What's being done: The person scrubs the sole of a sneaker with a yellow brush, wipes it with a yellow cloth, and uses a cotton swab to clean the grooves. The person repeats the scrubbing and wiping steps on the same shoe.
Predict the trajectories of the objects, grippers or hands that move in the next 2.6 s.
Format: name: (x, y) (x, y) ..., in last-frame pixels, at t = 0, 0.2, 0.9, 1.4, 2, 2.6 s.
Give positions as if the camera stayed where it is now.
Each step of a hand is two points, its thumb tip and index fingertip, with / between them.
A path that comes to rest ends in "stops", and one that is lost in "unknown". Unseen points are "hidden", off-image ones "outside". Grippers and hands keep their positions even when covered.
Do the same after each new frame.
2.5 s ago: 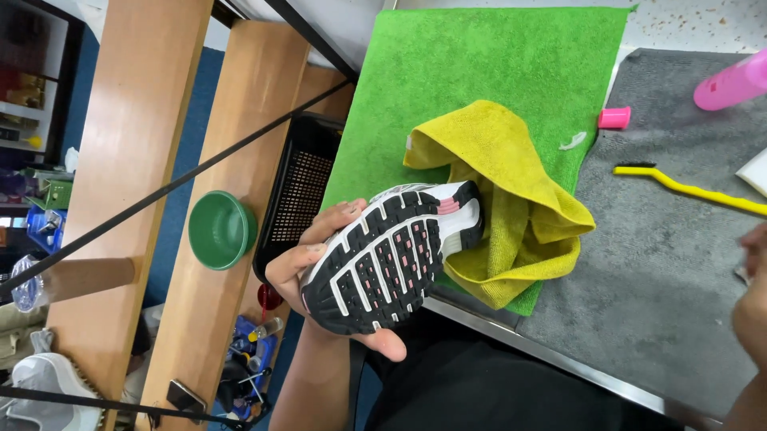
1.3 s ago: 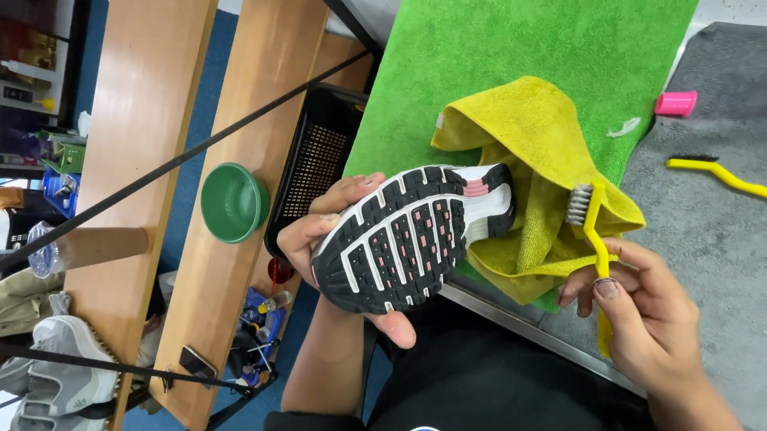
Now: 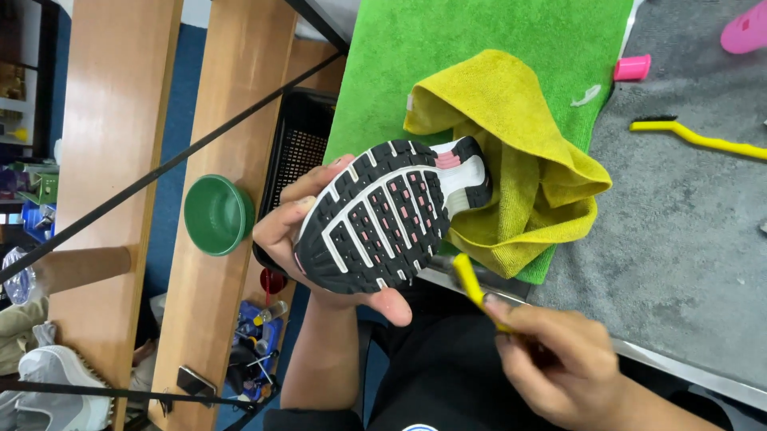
yellow brush with metal bristles: (485, 303) (459, 277) (462, 292) (526, 297) (469, 322) (453, 306)
left hand: (412, 312)/(306, 209) (419, 313)/(314, 211) (426, 318)/(318, 227) (421, 319)/(316, 225) (390, 332)/(321, 229) (389, 336)/(324, 225)
right hand: (500, 332)/(494, 311) (483, 318)/(474, 299) (490, 330)/(479, 306) (538, 324)/(530, 299) (495, 354)/(484, 335) (477, 337)/(468, 324)

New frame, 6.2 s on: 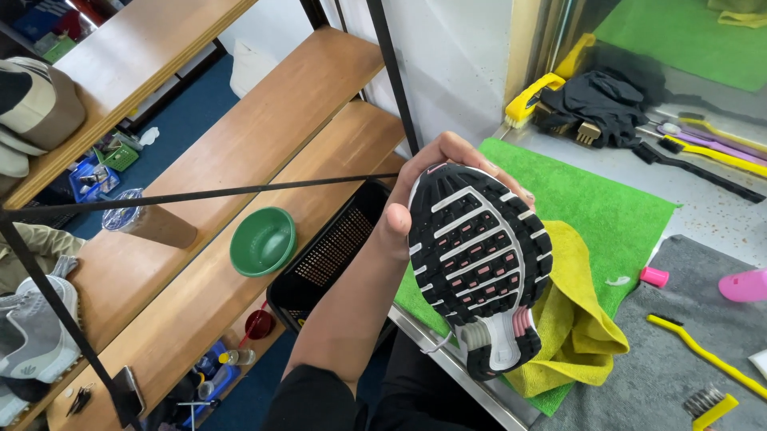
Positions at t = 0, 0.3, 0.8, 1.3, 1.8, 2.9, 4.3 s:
black, white and pink sneaker: (479, 266) (507, 259) (525, 271) (527, 268) (532, 271) (522, 271) (512, 274)
yellow brush with metal bristles: hidden (701, 424) (515, 339) (542, 351) (514, 325) (486, 366) (541, 347)
left hand: (387, 228)/(492, 171) (468, 287)/(494, 198) (504, 328)/(490, 243) (502, 325)/(493, 243) (509, 333)/(499, 244) (495, 326)/(485, 237) (469, 308)/(464, 241)

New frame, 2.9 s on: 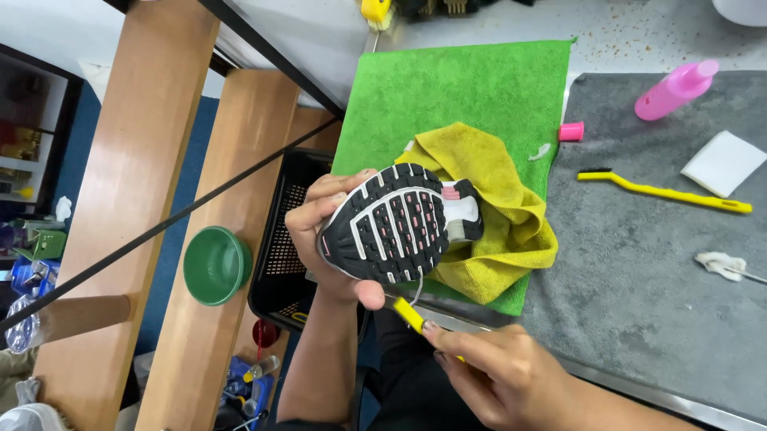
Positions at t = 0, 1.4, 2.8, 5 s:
black, white and pink sneaker: (393, 223) (393, 225) (370, 235) (405, 244)
yellow brush with metal bristles: (418, 322) (473, 269) (476, 312) (618, 269)
left hand: (383, 302)/(339, 203) (355, 291)/(326, 214) (322, 288)/(304, 226) (372, 296)/(355, 226)
right hand: (443, 348)/(431, 328) (476, 293)/(471, 271) (481, 329)/(473, 302) (651, 299)/(639, 281)

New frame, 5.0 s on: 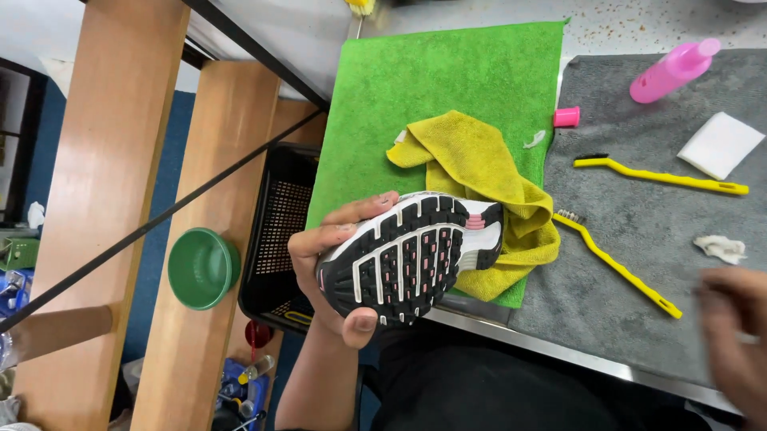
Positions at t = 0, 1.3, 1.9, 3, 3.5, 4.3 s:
black, white and pink sneaker: (404, 254) (414, 268) (412, 243) (460, 258) (441, 261) (389, 245)
yellow brush with metal bristles: (615, 263) (615, 263) (615, 263) (502, 264) (481, 308) (579, 235)
thin metal pick: hidden (458, 290) (711, 258) hidden hidden hidden
left hand: (371, 313)/(348, 236) (392, 333)/(365, 262) (360, 288)/(342, 220) (455, 320)/(423, 240) (416, 311)/(388, 243) (326, 283)/(316, 225)
right hand: (653, 293)/(640, 275) (493, 280)/(471, 270) (727, 282)/(724, 268) (525, 304)/(519, 289) (500, 342)/(494, 330) (575, 244)/(588, 224)

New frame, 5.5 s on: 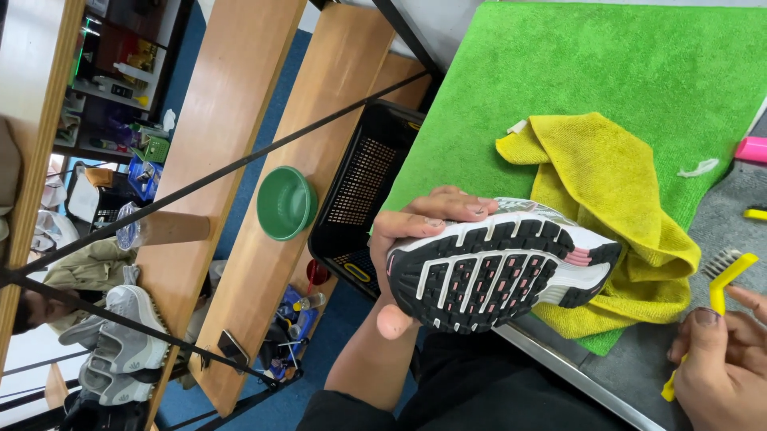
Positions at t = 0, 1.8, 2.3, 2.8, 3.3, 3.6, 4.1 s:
black, white and pink sneaker: (494, 266) (481, 242) (484, 243) (495, 246) (493, 252) (495, 252) (504, 262)
yellow brush with metal bristles: (717, 299) (708, 302) (728, 356) stops
left hand: (385, 333)/(437, 232) (371, 258)/(404, 200) (364, 254)/(400, 195) (381, 260)/(412, 197) (397, 271)/(421, 207) (401, 275)/(423, 208) (415, 284)/(435, 221)

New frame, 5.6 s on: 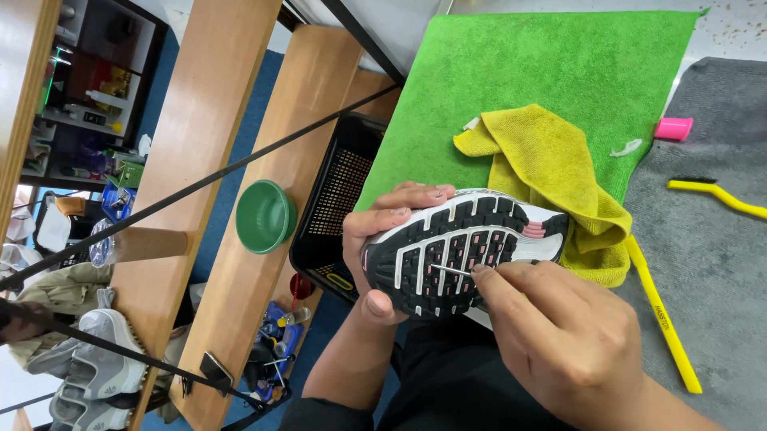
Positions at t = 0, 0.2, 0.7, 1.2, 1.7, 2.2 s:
black, white and pink sneaker: (453, 249) (455, 251) (439, 229) (441, 229) (427, 211) (416, 203)
yellow brush with metal bristles: (662, 315) (662, 315) (662, 315) (662, 315) (652, 304) (727, 291)
thin metal pick: (455, 271) (457, 271) (683, 275) outside stops
left hand: (379, 297)/(404, 222) (387, 292)/(410, 223) (344, 240)/(382, 185) (348, 254)/(391, 178) (335, 237)/(376, 164) (331, 196)/(351, 156)
right hand: (499, 285)/(479, 276) (494, 300)/(479, 276) (715, 291)/(701, 286) outside (634, 316)/(661, 300) (741, 320)/(756, 305)

